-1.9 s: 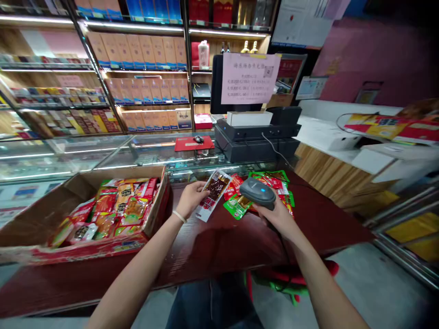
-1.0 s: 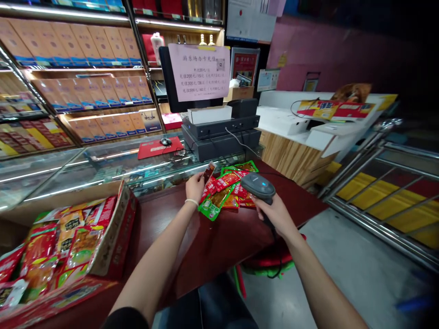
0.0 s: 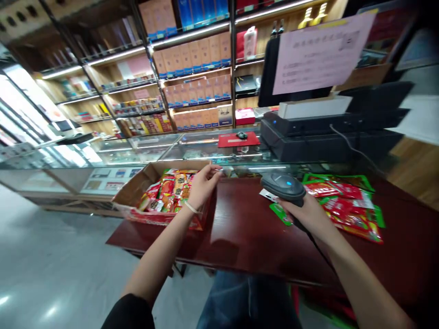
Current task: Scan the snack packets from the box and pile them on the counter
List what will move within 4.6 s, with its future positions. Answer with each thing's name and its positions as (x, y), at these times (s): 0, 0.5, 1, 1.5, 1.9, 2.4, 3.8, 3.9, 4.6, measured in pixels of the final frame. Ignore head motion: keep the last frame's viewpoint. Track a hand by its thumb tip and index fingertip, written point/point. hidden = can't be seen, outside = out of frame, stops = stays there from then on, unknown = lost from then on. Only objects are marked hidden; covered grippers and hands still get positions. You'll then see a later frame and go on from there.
gray handheld barcode scanner: (283, 187) (228, 184) (239, 184) (276, 180) (281, 188) (275, 197) (411, 169) (409, 167) (286, 144)
orange snack packet with red border: (182, 191) (182, 191) (191, 190) (228, 177) (238, 189) (234, 191) (322, 186) stops
left hand: (222, 173)/(222, 169) (177, 191)/(173, 191) (186, 198)/(181, 195) (231, 183)/(227, 173) (238, 194)/(237, 193) (234, 195)/(234, 194) (314, 189)/(326, 183) (312, 187)/(323, 181) (222, 163)/(226, 159)
right hand: (275, 200)/(281, 200) (224, 197)/(226, 189) (234, 197)/(238, 191) (269, 191)/(274, 184) (277, 198)/(279, 189) (271, 206)/(274, 205) (388, 175)/(398, 181) (386, 176)/(393, 182) (277, 156)/(286, 162)

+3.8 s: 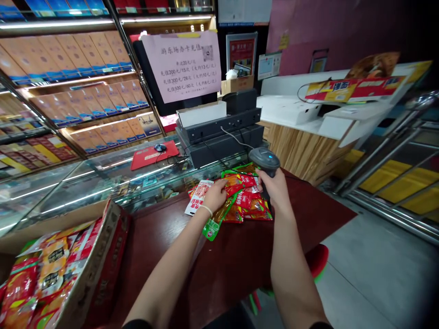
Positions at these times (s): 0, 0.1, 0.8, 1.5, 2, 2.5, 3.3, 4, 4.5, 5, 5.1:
gray handheld barcode scanner: (265, 160) (263, 159) (162, 169) (109, 214) (115, 207) (137, 197) (173, 177) (236, 152) (188, 156) (109, 211) (103, 224)
long red snack packet: (88, 239) (88, 239) (91, 238) (95, 237) (71, 233) (98, 211) (141, 202) (214, 189) (208, 194) stops
left hand: (224, 191)/(231, 181) (222, 191)/(228, 181) (86, 221)/(98, 209) (98, 236)/(81, 249) (66, 238)/(73, 230) (85, 222)/(97, 210) (133, 210)/(139, 205) (215, 201)/(216, 190) (147, 202)/(155, 196) (69, 259)/(70, 254) (74, 265)/(75, 263)
right hand: (256, 169)/(263, 171) (255, 170)/(261, 173) (156, 187)/(171, 189) (107, 234)/(117, 225) (114, 228)/(124, 218) (136, 213)/(141, 193) (173, 190)/(175, 178) (232, 163)/(234, 160) (184, 172)/(193, 172) (103, 233)/(121, 228) (97, 246)/(113, 237)

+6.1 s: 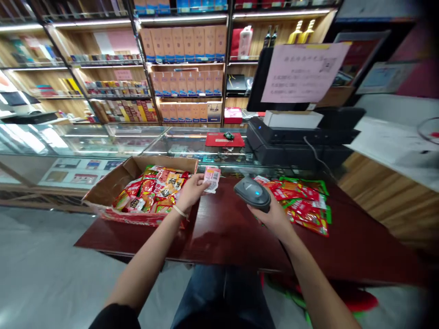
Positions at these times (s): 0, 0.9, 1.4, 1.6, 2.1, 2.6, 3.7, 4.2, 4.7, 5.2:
gray handheld barcode scanner: (234, 184) (274, 201) (268, 193) (257, 187) (222, 186) (214, 188) (254, 186) (249, 191) (254, 189) (275, 185)
small pink and white snack packet: (211, 178) (230, 190) stops
small yellow and white snack packet: (173, 181) (173, 181) (173, 181) (173, 181) (173, 181) (173, 183) (216, 178) (222, 178) (223, 180) (242, 183)
left hand: (214, 183)/(211, 179) (229, 199)/(234, 189) (235, 193)/(243, 187) (226, 183)/(236, 179) (165, 178)/(164, 178) (170, 186)/(168, 186) (219, 172)/(224, 173) (222, 175)/(222, 175) (225, 179)/(222, 177) (240, 180)/(240, 180)

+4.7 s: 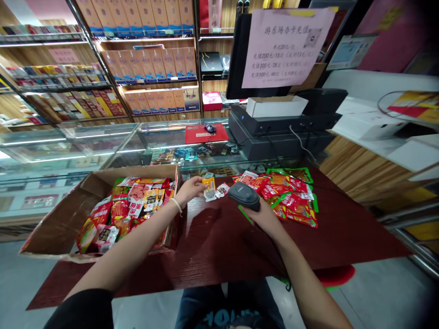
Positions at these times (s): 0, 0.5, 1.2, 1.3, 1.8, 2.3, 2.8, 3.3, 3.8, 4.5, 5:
gray handheld barcode scanner: (244, 196) (265, 189) (220, 184) (211, 182) (206, 175) (204, 179) (237, 180) (250, 185) (249, 189) (286, 175) (259, 180)
small yellow and white snack packet: (209, 187) (231, 184) hidden hidden hidden hidden (231, 192) stops
wide red snack packet: hidden hidden (159, 214) (159, 214) (159, 214) (160, 203) (179, 179) (210, 185) (206, 184) (243, 208) (243, 208)
left hand: (210, 188)/(208, 184) (227, 183)/(228, 182) (153, 183)/(151, 182) (153, 188)/(151, 188) (171, 201)/(161, 211) (162, 208)/(161, 199) (182, 180)/(181, 172) (214, 188)/(210, 187) (213, 189)/(207, 187) (232, 197)/(233, 190) (209, 197)/(208, 186)
right hand: (241, 207)/(242, 196) (259, 199)/(264, 202) (216, 204)/(222, 201) (209, 204)/(214, 200) (204, 192)/(210, 192) (203, 195)/(209, 192) (232, 193)/(237, 194) (249, 196)/(252, 191) (248, 200)/(253, 199) (280, 184)/(283, 187) (254, 194)/(259, 199)

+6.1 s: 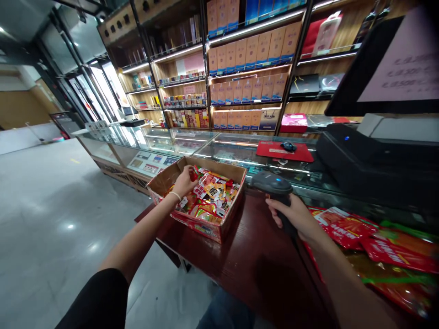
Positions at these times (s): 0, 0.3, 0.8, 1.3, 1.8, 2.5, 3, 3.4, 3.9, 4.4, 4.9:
gray handheld barcode scanner: (272, 185) (292, 183) (370, 207) (363, 218) (345, 221) (347, 225) outside outside (402, 198) (264, 183) (263, 186)
long red snack packet: (193, 174) (211, 167) (302, 222) (282, 212) (280, 207) (278, 207) (347, 213) (376, 232) (343, 228) stops
left hand: (197, 180)/(194, 170) (207, 160)/(206, 159) (295, 195)/(299, 197) (282, 206)/(281, 203) (283, 213)/(280, 206) (278, 210)/(277, 204) (349, 223)/(351, 211) (381, 231)/(387, 228) (319, 192)/(315, 187) (211, 178)/(210, 175) (212, 191)/(208, 188)
right hand: (266, 198)/(271, 201) (283, 200)/(286, 201) (355, 221)/(361, 229) (351, 230)/(361, 242) (335, 233)/(342, 237) (342, 239)/(341, 235) outside outside (382, 216)/(387, 221) (259, 197)/(263, 198) (258, 200)/(264, 202)

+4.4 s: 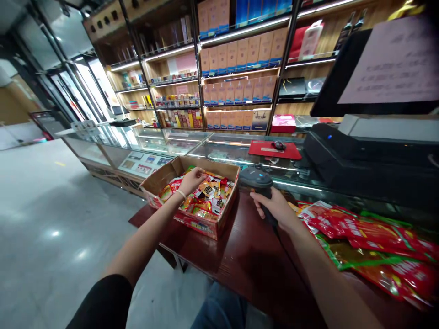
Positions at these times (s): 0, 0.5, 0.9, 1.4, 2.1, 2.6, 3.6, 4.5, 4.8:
gray handheld barcode scanner: (256, 179) (255, 182) (274, 176) (333, 201) (321, 208) (322, 209) (310, 215) (369, 208) (331, 201)
small yellow and white snack packet: (209, 190) (207, 189) (224, 163) (277, 197) (262, 209) (266, 209) (267, 202) (314, 212) (308, 211)
left hand: (206, 176)/(205, 173) (207, 190)/(203, 187) (221, 162)/(217, 166) (272, 200)/(270, 197) (264, 205)/(264, 202) (266, 206)/(268, 204) (264, 204)/(258, 203) (302, 212)/(304, 205) (280, 191)/(278, 183)
right hand: (251, 193)/(255, 194) (251, 196)/(257, 198) (270, 191)/(273, 193) (322, 213)/(326, 217) (312, 220)/(321, 226) (313, 220)/(322, 225) (306, 227)/(310, 230) (359, 220)/(362, 226) (320, 214)/(322, 220)

